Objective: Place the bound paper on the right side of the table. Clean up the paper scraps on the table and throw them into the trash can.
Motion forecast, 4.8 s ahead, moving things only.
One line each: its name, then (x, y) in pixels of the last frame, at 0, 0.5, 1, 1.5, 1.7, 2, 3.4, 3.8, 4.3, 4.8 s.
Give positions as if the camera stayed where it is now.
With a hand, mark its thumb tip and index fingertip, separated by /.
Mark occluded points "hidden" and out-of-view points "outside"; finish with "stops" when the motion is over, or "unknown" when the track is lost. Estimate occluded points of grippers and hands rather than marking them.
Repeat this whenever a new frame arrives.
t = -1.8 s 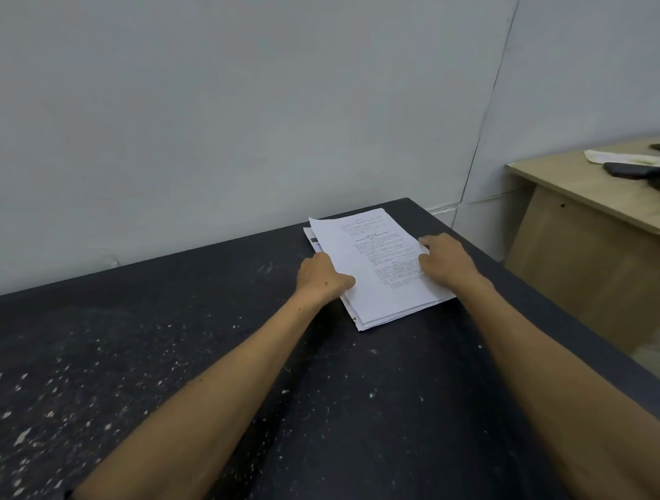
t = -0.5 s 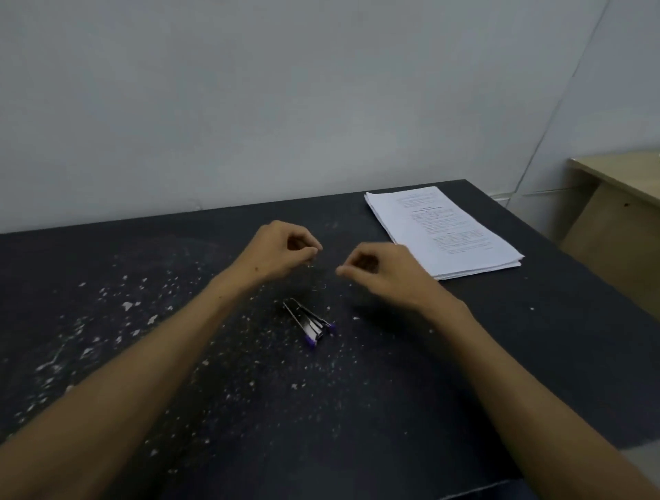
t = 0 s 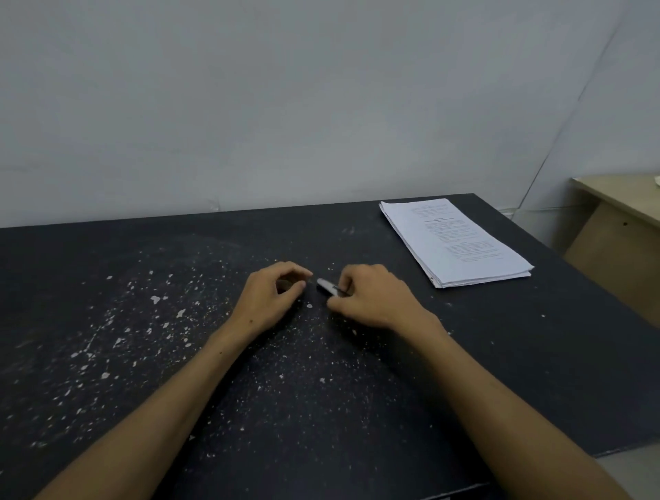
purple and silver stapler: (333, 290) (393, 246) (389, 251) stops
left hand: (302, 284)/(312, 275) (324, 295)/(322, 276) (313, 287)/(319, 276) (311, 292)/(317, 280) (311, 294)/(317, 280) (296, 273)/(308, 273) (279, 297)/(295, 270) stops
right hand: (329, 301)/(343, 294) (389, 249)/(403, 253) (384, 254)/(389, 251) (376, 300)/(375, 302) (380, 297)/(384, 298) (364, 290)/(367, 297) (337, 287)/(335, 285) (334, 287)/(331, 285) (341, 283)/(333, 283) (333, 289)/(331, 289)

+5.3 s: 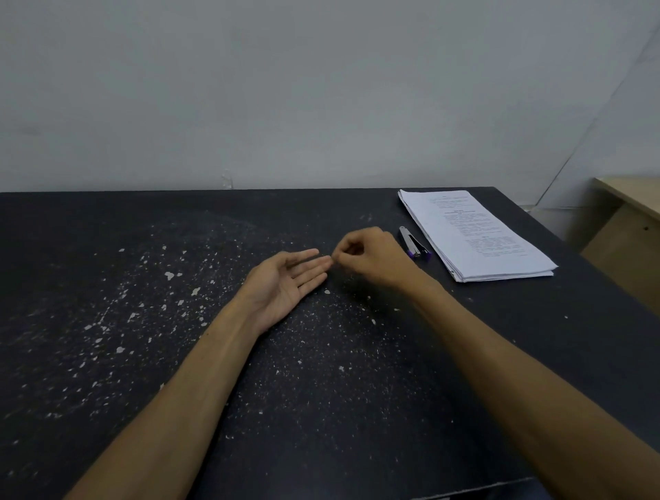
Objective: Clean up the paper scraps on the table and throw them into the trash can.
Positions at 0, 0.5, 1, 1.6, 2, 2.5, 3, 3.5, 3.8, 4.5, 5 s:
left hand: (300, 258)/(322, 254) (280, 244)/(306, 242) (266, 248)/(283, 238) (297, 249)/(322, 256) stops
right hand: (338, 256)/(336, 261) (355, 274)/(352, 273) (351, 278)/(351, 283) (343, 264)/(341, 266) (346, 284)/(347, 285) (351, 279)/(356, 282) (350, 289)/(344, 288) (349, 282)/(344, 284) (346, 285)/(346, 285) (345, 291)/(342, 288) (347, 295)/(342, 287)

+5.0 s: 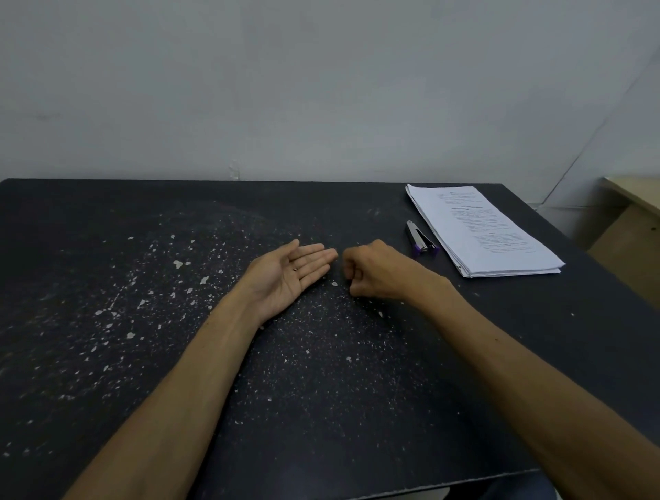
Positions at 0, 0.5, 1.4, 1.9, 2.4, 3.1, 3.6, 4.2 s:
bunch of tiny scraps: (296, 269) (297, 270) (304, 275) (306, 272) (304, 271) (311, 275) (269, 262) (225, 267)
left hand: (301, 243)/(327, 250) (301, 243)/(327, 250) (312, 246)/(337, 259) (310, 247)/(338, 252) (307, 246)/(335, 250) (315, 246)/(341, 255) (270, 235)/(301, 237) (223, 239)/(257, 240)
right hand: (355, 288)/(350, 279) (363, 285)/(356, 277) (339, 263)/(343, 265) (356, 261)/(357, 262) (357, 286)/(360, 287) (320, 259)/(322, 265) (336, 237)/(326, 238) (316, 298)/(327, 261)

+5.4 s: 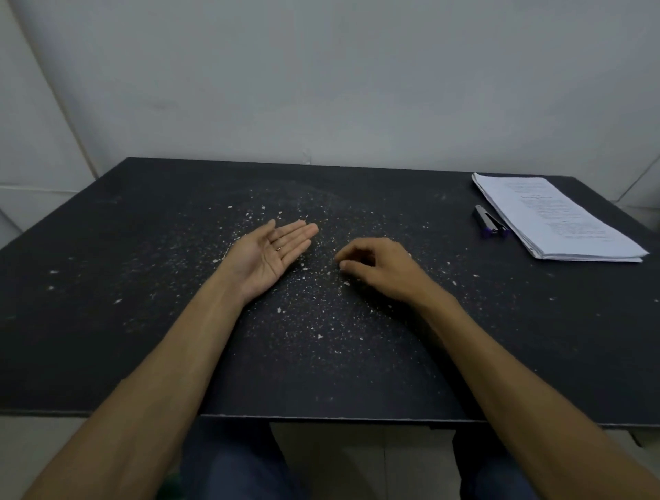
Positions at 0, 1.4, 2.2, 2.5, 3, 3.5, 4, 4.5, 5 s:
bunch of tiny scraps: (278, 250) (281, 256) (294, 258) (276, 254) (22, 299) hidden hidden hidden hidden
left hand: (279, 222)/(308, 227) (284, 226)/(314, 234) (292, 231)/(319, 233) (271, 226)/(297, 231) outside/(52, 253) outside/(25, 474) (85, 492)/(127, 495) outside outside
right hand: (343, 263)/(336, 260) (331, 301)/(339, 297) (296, 247)/(296, 253) (279, 228)/(287, 228) (18, 261)/(17, 240) outside (122, 478)/(126, 493) (121, 494)/outside (121, 499)/outside

